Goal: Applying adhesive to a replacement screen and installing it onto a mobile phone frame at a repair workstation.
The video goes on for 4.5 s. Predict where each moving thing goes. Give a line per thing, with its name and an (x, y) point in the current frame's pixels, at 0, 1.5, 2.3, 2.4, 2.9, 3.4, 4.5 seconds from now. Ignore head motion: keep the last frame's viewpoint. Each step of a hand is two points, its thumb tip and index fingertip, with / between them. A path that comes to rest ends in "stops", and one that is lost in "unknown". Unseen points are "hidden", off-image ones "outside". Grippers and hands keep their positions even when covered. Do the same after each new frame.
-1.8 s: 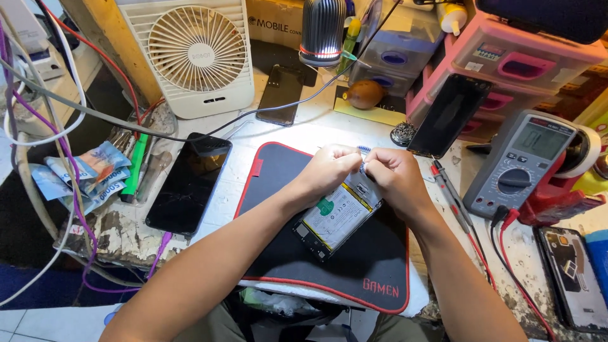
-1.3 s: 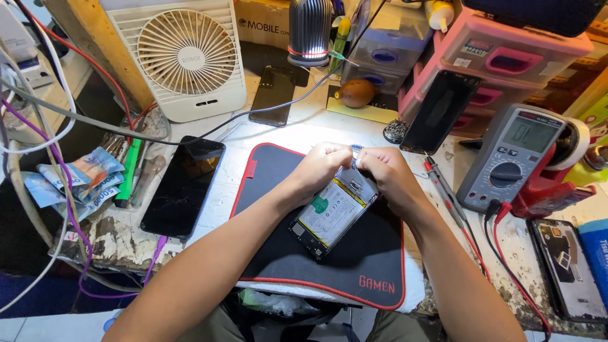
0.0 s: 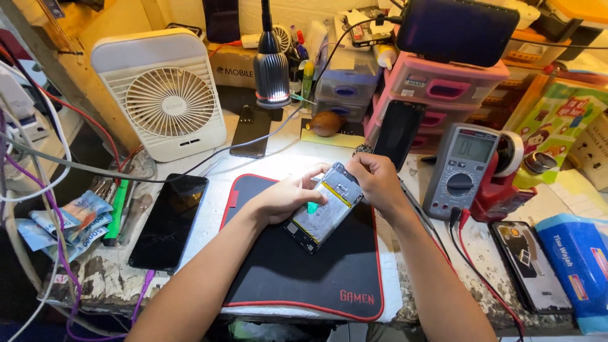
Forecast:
phone frame with exposed battery: (326, 206) (302, 163) (303, 163) (303, 163) (306, 166) (307, 166) (314, 168)
cracked black phone screen: (398, 133) (347, 142) (330, 155) (327, 157) (316, 165) stops
left hand: (329, 202)/(341, 177) (282, 140)/(300, 128) (303, 146)/(292, 111) (302, 144)/(291, 110) (311, 158)/(299, 120) (315, 166)/(303, 118) (318, 178)/(304, 120)
right hand: (349, 169)/(348, 183) (356, 156)/(356, 149) (340, 167)/(346, 139) (335, 171)/(341, 141) (312, 189)/(321, 147) stops

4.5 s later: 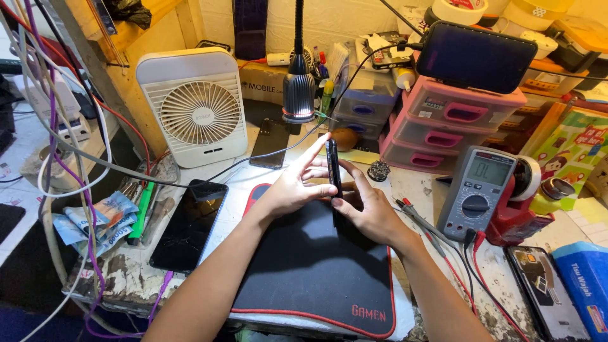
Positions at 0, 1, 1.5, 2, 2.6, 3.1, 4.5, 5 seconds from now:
phone frame with exposed battery: (333, 181) (353, 174) (353, 176) (352, 177) (352, 176) (352, 177) (357, 177) (358, 176)
left hand: (335, 191)/(325, 134) (354, 203)/(343, 140) stops
right hand: (331, 200)/(336, 159) (346, 188)/(348, 158) (348, 189)/(348, 160) (347, 190)/(349, 158) (348, 189)/(348, 158) (350, 189)/(348, 159) (355, 188)/(356, 159) (356, 189)/(357, 160)

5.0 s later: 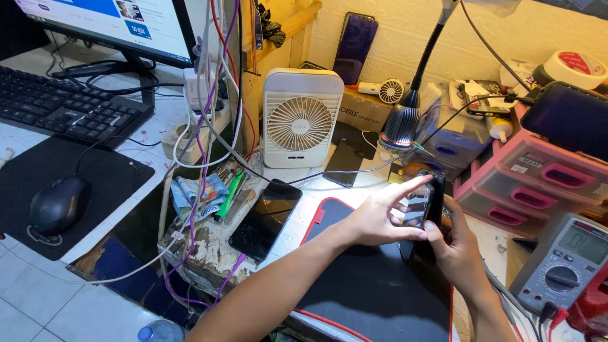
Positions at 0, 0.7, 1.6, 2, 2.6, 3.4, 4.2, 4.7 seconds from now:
phone frame with exposed battery: (434, 212) (416, 208) (411, 210) (415, 216) (411, 215) (413, 213) (401, 224) (401, 210)
cracked black phone screen: (421, 211) (413, 208) (409, 209) (413, 215) (409, 215) (412, 212) (400, 224) (400, 209)
left hand: (425, 235)/(431, 175) (423, 223)/(414, 166) (419, 216)/(407, 162) (404, 199)/(406, 177) (405, 196)/(406, 178) (389, 176)/(394, 167) (396, 183)/(398, 183) (385, 169)/(387, 170)
right hand: (427, 224)/(432, 197) (412, 229)/(419, 192) (397, 235)/(412, 193) (413, 228)/(412, 191) (416, 229)/(410, 221) (415, 224)/(399, 217) (410, 232)/(398, 223) (426, 224)/(428, 204)

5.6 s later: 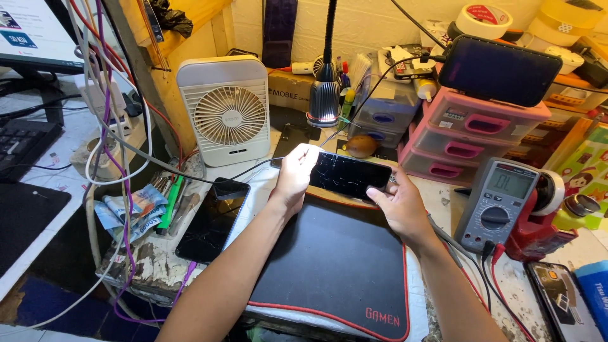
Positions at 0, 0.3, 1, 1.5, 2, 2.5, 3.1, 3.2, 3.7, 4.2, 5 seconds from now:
phone frame with exposed battery: (349, 178) (362, 180) (362, 188) (362, 185) (367, 185) (369, 182) (372, 182) (374, 177) (388, 174) (378, 196) (356, 165)
cracked black phone screen: (349, 177) (362, 182) (361, 191) (361, 186) (367, 184) (368, 184) (372, 182) (374, 177) (388, 173) (378, 196) (355, 164)
left hand: (316, 150)/(321, 145) (351, 182)/(350, 172) (360, 182)/(355, 181) (351, 171)/(350, 177) (352, 186)/(356, 177) (351, 187)/(354, 182) (352, 185)/(348, 187) (349, 188)/(344, 187) (350, 185)/(343, 195) (371, 205)/(375, 197) (349, 182)/(350, 177)
right hand: (367, 190)/(375, 160) (387, 185)/(382, 171) (369, 190)/(365, 176) (378, 187)/(370, 181) (382, 186)/(377, 181) (390, 182)/(383, 177) (399, 174)/(392, 170) (409, 171)/(402, 166) (425, 165)/(418, 158) (411, 166)/(398, 166) (368, 182)/(373, 211)

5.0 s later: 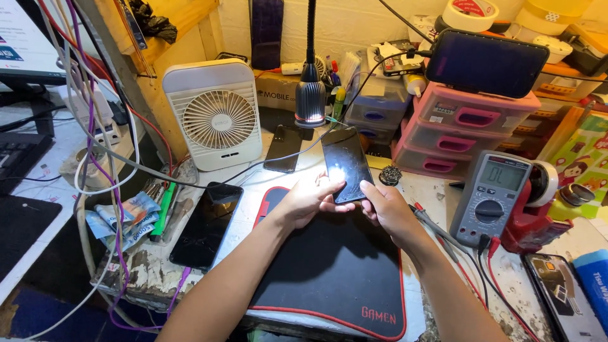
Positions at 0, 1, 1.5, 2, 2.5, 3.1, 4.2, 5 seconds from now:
phone frame with exposed battery: (348, 165) (347, 157) (346, 159) (348, 165) (346, 159) (357, 170) (369, 183) (375, 193)
cracked black phone screen: (347, 164) (347, 156) (345, 158) (348, 164) (345, 158) (357, 169) (369, 182) (375, 193)
left hand: (342, 183)/(343, 178) (344, 174)/(348, 159) (344, 176)/(350, 167) (343, 183)/(347, 178) (343, 177)/(345, 166) (348, 188)/(354, 176) (359, 200)/(364, 186) (365, 212)/(370, 196)
right hand: (360, 183)/(366, 212) (365, 183)/(365, 213) (361, 187)/(366, 219) (363, 185)/(371, 220) (361, 185)/(372, 213) (370, 178)/(377, 211) (386, 173)/(388, 207) (401, 168)/(394, 202)

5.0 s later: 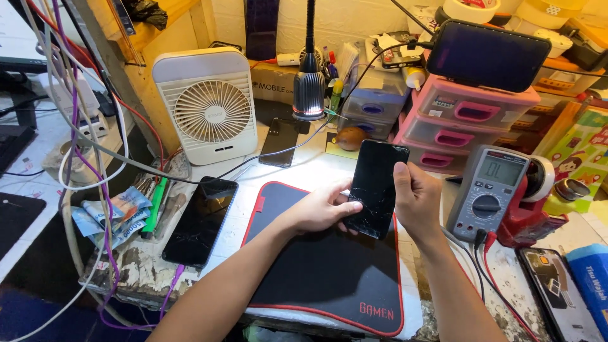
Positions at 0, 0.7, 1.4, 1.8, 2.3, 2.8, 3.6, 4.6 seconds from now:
phone frame with exposed battery: (375, 188) (368, 199) (353, 190) (355, 185) (353, 181) (354, 154) (356, 180) (375, 175)
cracked black phone screen: (375, 188) (367, 199) (354, 189) (352, 184) (352, 181) (354, 154) (356, 179) (375, 175)
left hand: (365, 207)/(369, 190) (355, 191)/(364, 207) (346, 182)/(355, 200) (346, 178)/(348, 187) (345, 174)/(342, 177) (338, 175)/(340, 155) (350, 182)/(354, 177) (348, 177)/(334, 203)
right hand: (401, 163)/(394, 196) (402, 162)/(386, 189) (359, 190)/(358, 192) (361, 189)/(357, 197) (359, 190)/(366, 213) (376, 169)/(414, 140) (368, 177)/(366, 175) (411, 165)/(399, 162)

